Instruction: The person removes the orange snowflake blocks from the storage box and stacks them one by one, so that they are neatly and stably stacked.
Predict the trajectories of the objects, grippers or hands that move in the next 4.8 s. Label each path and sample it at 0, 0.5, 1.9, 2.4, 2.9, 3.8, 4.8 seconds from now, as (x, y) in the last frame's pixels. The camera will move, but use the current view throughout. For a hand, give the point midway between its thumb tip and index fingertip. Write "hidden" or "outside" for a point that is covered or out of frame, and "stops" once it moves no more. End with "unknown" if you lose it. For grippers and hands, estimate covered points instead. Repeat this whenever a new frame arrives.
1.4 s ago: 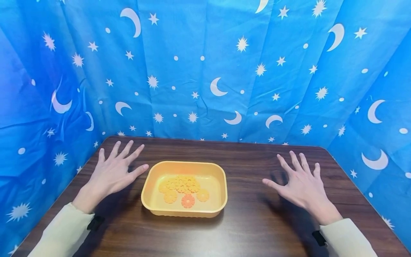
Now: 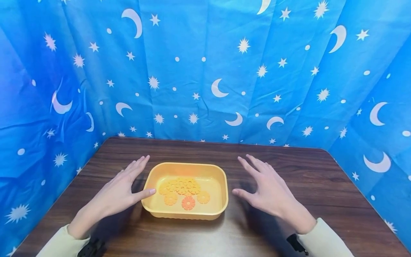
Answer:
left hand: (156, 172) (156, 178) (157, 189) stops
right hand: (238, 173) (230, 177) (196, 192) (193, 197) (193, 201) stops

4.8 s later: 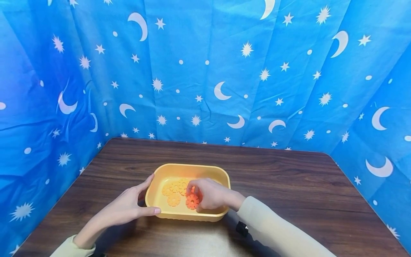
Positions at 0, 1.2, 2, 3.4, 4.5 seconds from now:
dark orange snowflake block: (192, 202) (191, 198) (198, 193) (234, 180) (255, 184)
right hand: (196, 203) (194, 198) (199, 194) (237, 181) (258, 184)

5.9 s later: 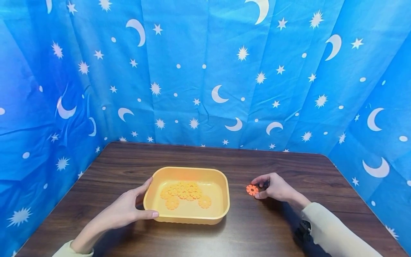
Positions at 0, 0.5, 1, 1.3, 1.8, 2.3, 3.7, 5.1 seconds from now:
right hand: (257, 190) (252, 189) (241, 185) (231, 187) (213, 195) (207, 198) (202, 203) (200, 206)

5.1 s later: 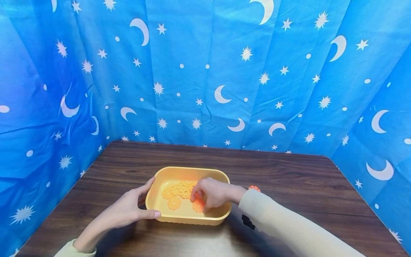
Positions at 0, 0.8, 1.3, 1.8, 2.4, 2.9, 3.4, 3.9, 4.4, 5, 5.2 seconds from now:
light orange snowflake block: (199, 206) (200, 204) (200, 204) (198, 201) (199, 193) (206, 190) (217, 189) (228, 188) (241, 188) (254, 188) (255, 190)
right hand: (202, 207) (204, 206) (203, 206) (200, 203) (200, 195) (207, 192) (217, 190) (230, 189) (244, 189) (256, 188) (257, 190)

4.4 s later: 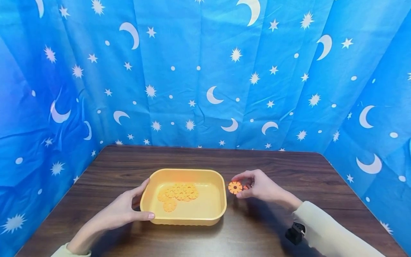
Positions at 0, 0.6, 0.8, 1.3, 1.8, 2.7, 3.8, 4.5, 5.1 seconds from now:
light orange snowflake block: (235, 187) (248, 187) stops
right hand: (237, 188) (249, 187) (251, 189) (252, 190) (251, 190) (251, 190) (241, 189) (225, 185) (211, 185)

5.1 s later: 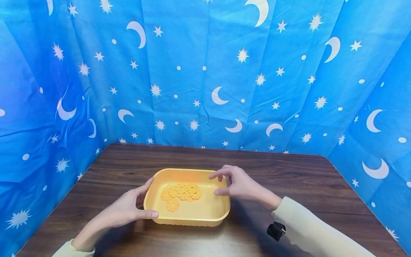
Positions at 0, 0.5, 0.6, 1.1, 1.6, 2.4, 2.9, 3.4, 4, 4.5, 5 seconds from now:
right hand: (215, 186) (203, 189) (201, 190) (196, 192) (192, 193) (187, 196) (188, 197) (187, 199) (188, 198) (189, 197) (192, 197)

